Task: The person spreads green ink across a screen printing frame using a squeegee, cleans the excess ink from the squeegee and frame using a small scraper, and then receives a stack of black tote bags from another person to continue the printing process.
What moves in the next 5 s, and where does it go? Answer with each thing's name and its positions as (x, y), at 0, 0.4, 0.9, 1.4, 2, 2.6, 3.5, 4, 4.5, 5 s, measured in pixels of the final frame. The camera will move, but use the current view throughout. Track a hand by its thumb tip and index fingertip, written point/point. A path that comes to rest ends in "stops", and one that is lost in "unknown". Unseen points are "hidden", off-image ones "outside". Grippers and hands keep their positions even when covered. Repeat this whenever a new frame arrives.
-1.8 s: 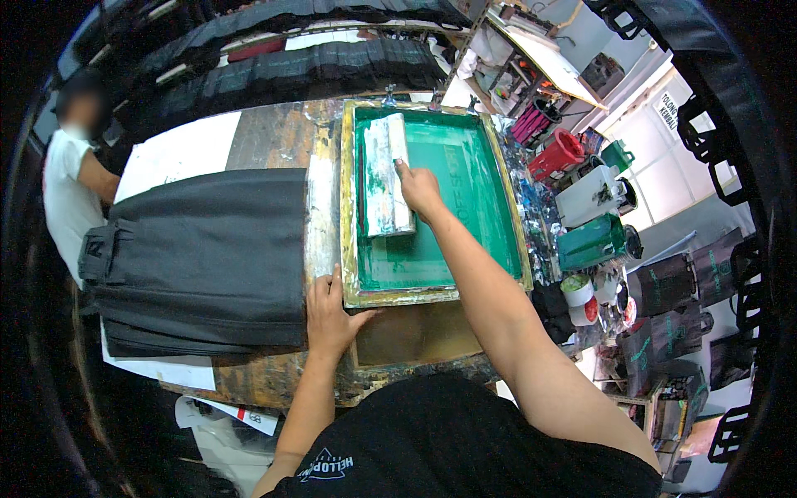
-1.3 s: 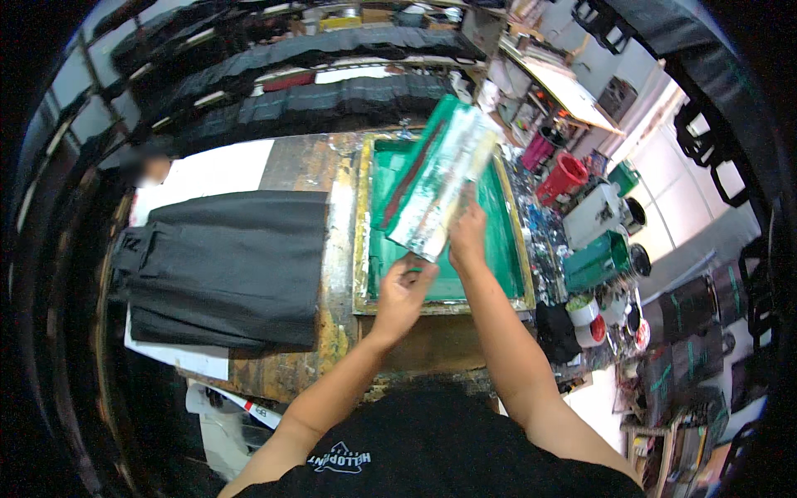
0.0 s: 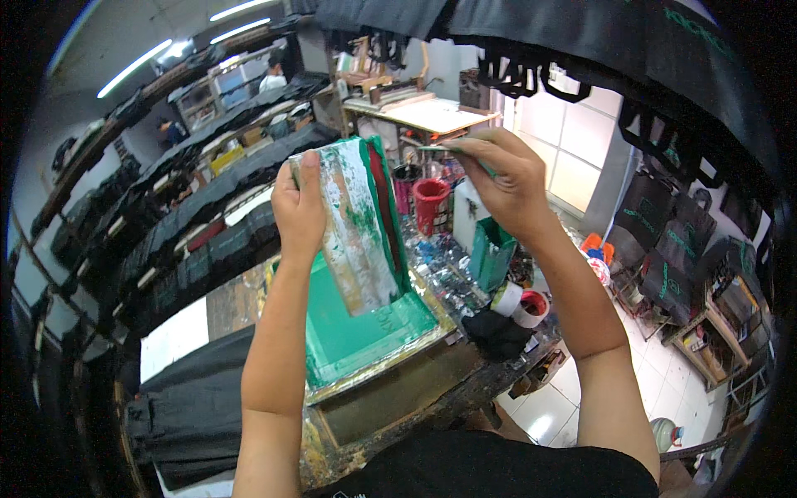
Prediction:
ink-stained wooden squeegee: (356, 224) (429, 197) (475, 187) (471, 174) (453, 166) (426, 178) (314, 249) (286, 277) (233, 353) (209, 364)
small ink scraper: (433, 148) (487, 120) (520, 127) (501, 161) (496, 220) (509, 242) (477, 292) (420, 314) (420, 281) (373, 223)
left hand: (311, 153)/(322, 170) (411, 109)/(410, 126) (467, 106)/(461, 118) (451, 98)/(446, 108) (409, 97)/(417, 108) (368, 119)/(377, 127) (270, 174)/(284, 161) (219, 221)/(234, 205) (149, 350)/(174, 329) (142, 396)/(154, 365)
right hand: (467, 160)/(459, 146) (512, 139)/(506, 124) (538, 146)/(530, 134) (522, 174)/(508, 164) (515, 229)/(507, 223) (520, 254)/(513, 246) (497, 295)/(492, 285) (434, 319)/(431, 309) (428, 284)/(430, 279) (375, 226)/(376, 224)

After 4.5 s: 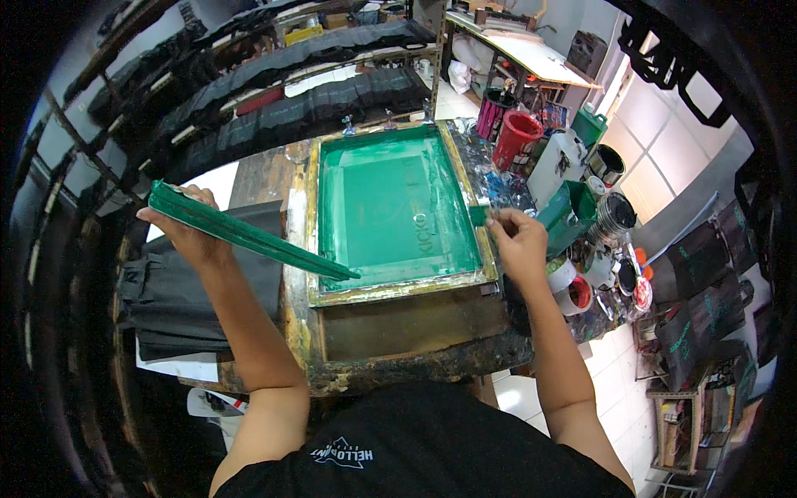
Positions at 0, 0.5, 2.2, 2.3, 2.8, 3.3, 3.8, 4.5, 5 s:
ink-stained wooden squeegee: (243, 233) (212, 240) (207, 263) (206, 263) (207, 263) (212, 249) (215, 255) (222, 267) (209, 269)
small ink scraper: (481, 215) (444, 134) (353, 154) (350, 155) (344, 159) (423, 120) (581, 196) (585, 214) (600, 231)
left hand: (144, 216)/(179, 195) (128, 268)/(149, 233) (142, 299)/(158, 269) (142, 301)/(157, 269) (140, 302)/(156, 270) (141, 267)/(159, 259) (134, 282)/(148, 257) (119, 297)/(140, 245) (110, 304)/(131, 246)
right hand: (489, 222)/(492, 217) (445, 138)/(448, 136) (360, 146)/(361, 148) (358, 146)/(358, 149) (342, 153)/(343, 156) (426, 119)/(424, 125) (587, 202)/(585, 202) (595, 236)/(589, 217) (614, 241)/(610, 230)

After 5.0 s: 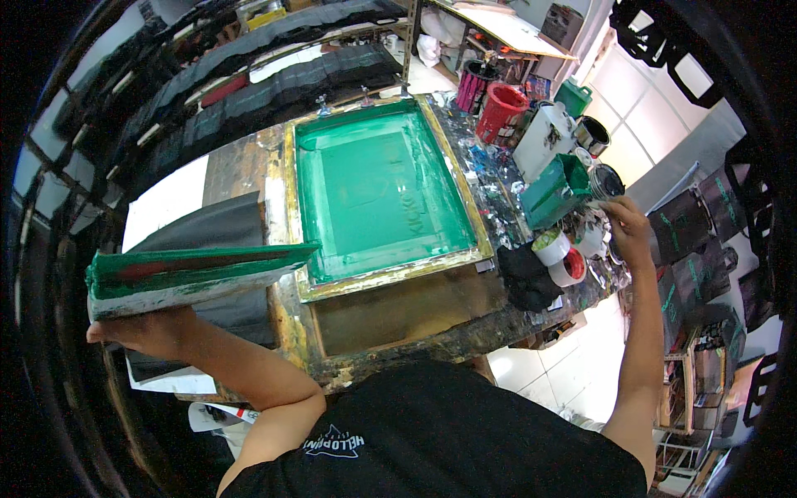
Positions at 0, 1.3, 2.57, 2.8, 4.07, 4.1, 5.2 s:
ink-stained wooden squeegee: (193, 279) (187, 271) (196, 256) (196, 259) (200, 254) (201, 252) (197, 288)
small ink scraper: (595, 204) (311, 141) (585, 168) (585, 186) (417, 122) (415, 121) (433, 201)
left hand: (94, 340)/(106, 267) (118, 325)/(118, 284) (139, 271)/(130, 283) (112, 318)/(118, 280) (113, 307)/(119, 260) (113, 305)/(119, 260) (114, 359)/(100, 315)
right hand: (610, 214)/(605, 204) (318, 140)/(314, 139) (595, 175)/(596, 168) (594, 201)/(591, 186) (426, 126)/(422, 123) (425, 124)/(420, 122) (447, 205)/(435, 198)

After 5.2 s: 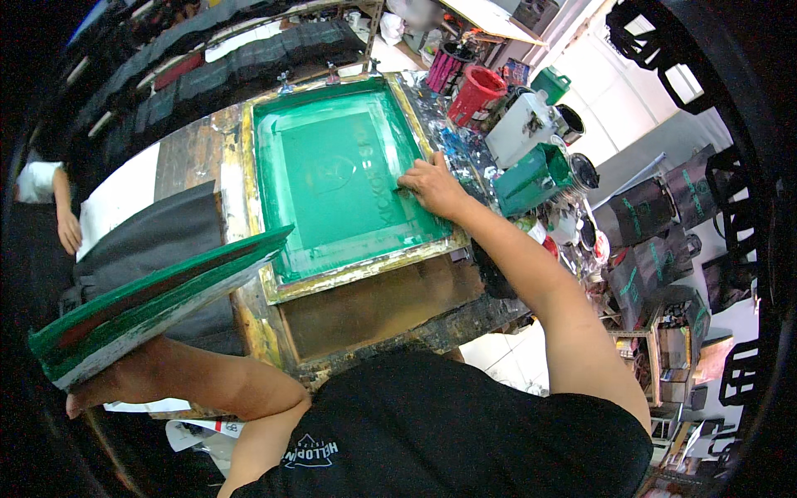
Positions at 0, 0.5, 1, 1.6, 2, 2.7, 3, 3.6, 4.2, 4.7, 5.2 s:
ink-stained wooden squeegee: (156, 305) (160, 317) (151, 317) (158, 315) (161, 315) (164, 282) (160, 259) (153, 239) (137, 262) (128, 235) (131, 245)
small ink scraper: (402, 187) (419, 181) (393, 133) (421, 204) (445, 205) (564, 176) (564, 186) (503, 187) (318, 258) (288, 120) (270, 136)
left hand: (85, 401)/(60, 359) (76, 427)/(59, 334) (78, 416)/(60, 330) (74, 416)/(58, 327) (72, 433)/(55, 328) (51, 389)/(55, 288) (47, 374)/(55, 288) (56, 345)/(66, 286) (64, 359)/(55, 301) (48, 301)/(33, 281) (51, 310)/(42, 268)
right hand: (418, 190)/(405, 183) (429, 183)/(425, 176) (406, 132)/(396, 129) (437, 204)/(425, 197) (454, 210)/(450, 204) (575, 188)/(576, 178) (575, 205)/(573, 192) (513, 200)/(509, 186) (334, 250)/(325, 253) (296, 120)/(295, 117) (278, 136)/(276, 136)

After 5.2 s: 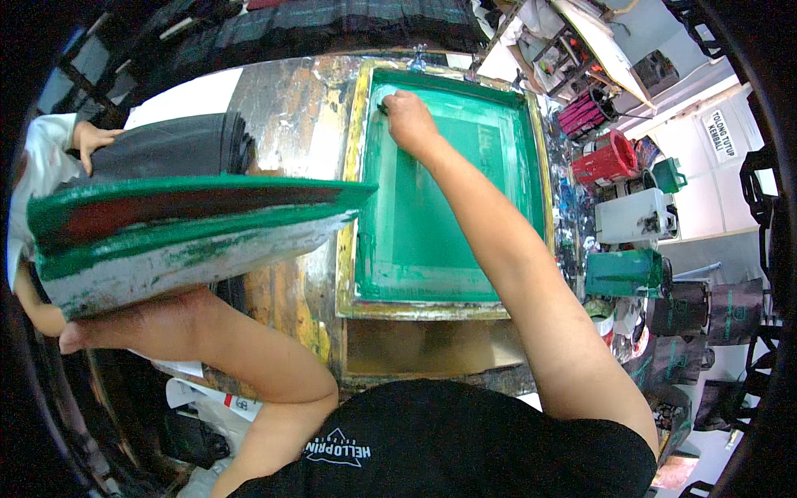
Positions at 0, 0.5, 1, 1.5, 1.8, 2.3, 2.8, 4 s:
ink-stained wooden squeegee: (187, 239) (184, 328) (179, 374) (175, 340) (201, 265) (189, 269) (240, 276) (272, 196)
small ink scraper: (384, 107) (372, 218) (368, 272) (459, 282) (669, 287) (649, 284) (645, 302) (604, 346)
right hand: (392, 111)/(390, 109) (379, 219)/(374, 213) (370, 269)/(369, 264) (467, 269)/(458, 264) (671, 298)/(674, 287) (646, 306)/(652, 291) (653, 321)/(655, 311) (605, 359)/(605, 352)

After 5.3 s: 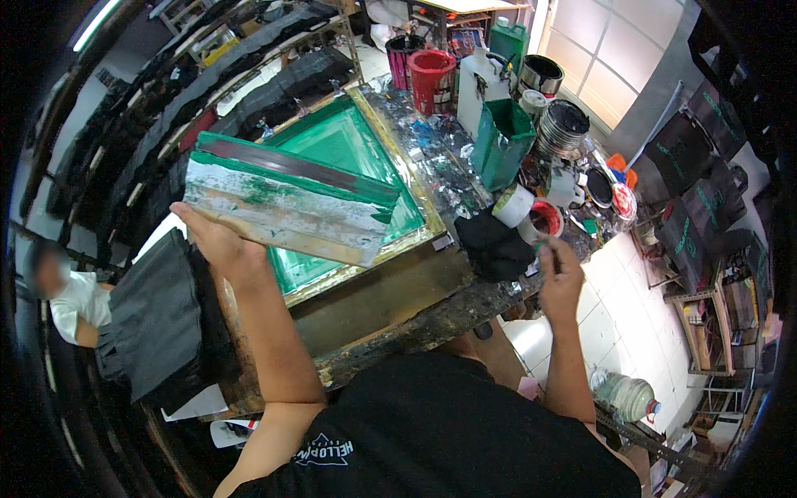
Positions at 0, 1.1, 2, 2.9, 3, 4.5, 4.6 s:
ink-stained wooden squeegee: (289, 199) (248, 236) (291, 272) (327, 199) (324, 196) (244, 182) (240, 185)
small ink scraper: (539, 253) (576, 223) (576, 223) hidden hidden hidden hidden
left hand: (174, 212)/(202, 178) (160, 268)/(179, 235) (210, 284)/(235, 257) (304, 307)/(272, 283) (304, 307)/(271, 282) (298, 300)/(267, 284) (294, 302)/(265, 284)
right hand: (540, 250)/(540, 238) (397, 296)/(392, 283) (337, 313)/(339, 322) (394, 227)/(386, 232) (392, 223)/(384, 229) (290, 219)/(286, 238) (287, 221)/(282, 240)

